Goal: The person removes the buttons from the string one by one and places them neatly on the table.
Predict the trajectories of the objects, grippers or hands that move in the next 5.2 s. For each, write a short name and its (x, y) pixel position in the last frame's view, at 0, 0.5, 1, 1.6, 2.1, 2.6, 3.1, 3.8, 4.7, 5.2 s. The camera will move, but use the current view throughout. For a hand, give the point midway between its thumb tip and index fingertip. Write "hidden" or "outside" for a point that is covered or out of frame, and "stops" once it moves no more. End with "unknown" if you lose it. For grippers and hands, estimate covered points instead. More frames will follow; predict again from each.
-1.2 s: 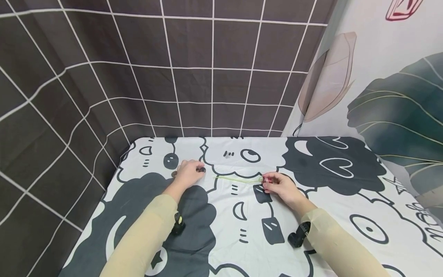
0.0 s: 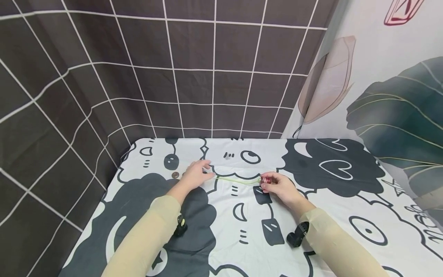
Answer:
left hand: (215, 168) (223, 170) (229, 170) (233, 172) (237, 175) (241, 178) (243, 174) (253, 181) (257, 185) (253, 184)
right hand: (264, 182) (265, 182) (265, 182) (265, 183) (263, 184) (261, 185) (261, 186) (259, 184) stops

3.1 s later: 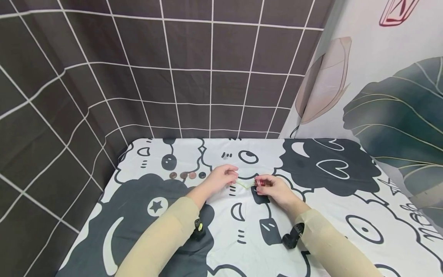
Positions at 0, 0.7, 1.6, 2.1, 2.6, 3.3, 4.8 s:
dark red button: hidden hidden (251, 184) (249, 183) (242, 180) (234, 176) (218, 171)
left hand: (241, 174) (251, 181) (255, 185) (251, 184) (246, 182) (238, 179) (221, 172)

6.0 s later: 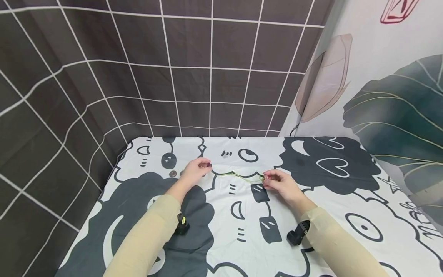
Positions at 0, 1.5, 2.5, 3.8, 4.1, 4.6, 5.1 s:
dark red button: (207, 165) (207, 171) (211, 173) hidden hidden hidden hidden
left hand: (213, 165) (213, 171) (216, 174) (227, 172) (230, 171) (236, 174) (240, 174)

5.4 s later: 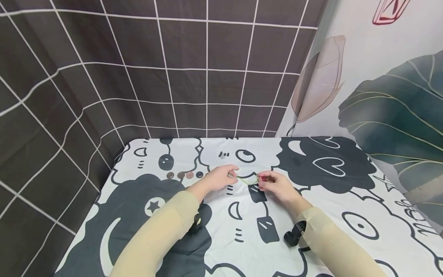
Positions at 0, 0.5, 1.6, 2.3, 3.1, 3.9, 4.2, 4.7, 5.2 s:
pale pink button: hidden hidden hidden (255, 182) (254, 181) (246, 179) (242, 179) (237, 178) (230, 175)
left hand: (241, 174) (245, 175) (253, 183) (259, 184) (258, 183) (248, 180) (245, 179) (239, 178) (232, 176)

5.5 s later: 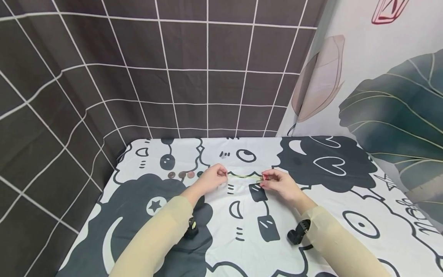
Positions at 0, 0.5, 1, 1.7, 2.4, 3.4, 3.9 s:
pale pink button: (227, 175) (222, 175) (217, 175) (214, 174) (211, 174) (199, 172) (193, 172)
left hand: (229, 176) (224, 176) (219, 176) (216, 175) (213, 176) (202, 175) (195, 173)

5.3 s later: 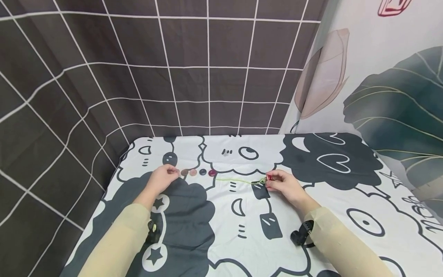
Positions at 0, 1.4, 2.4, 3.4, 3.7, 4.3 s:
left hand: (179, 172) (173, 180) (191, 169) (202, 167) (205, 168) (211, 170)

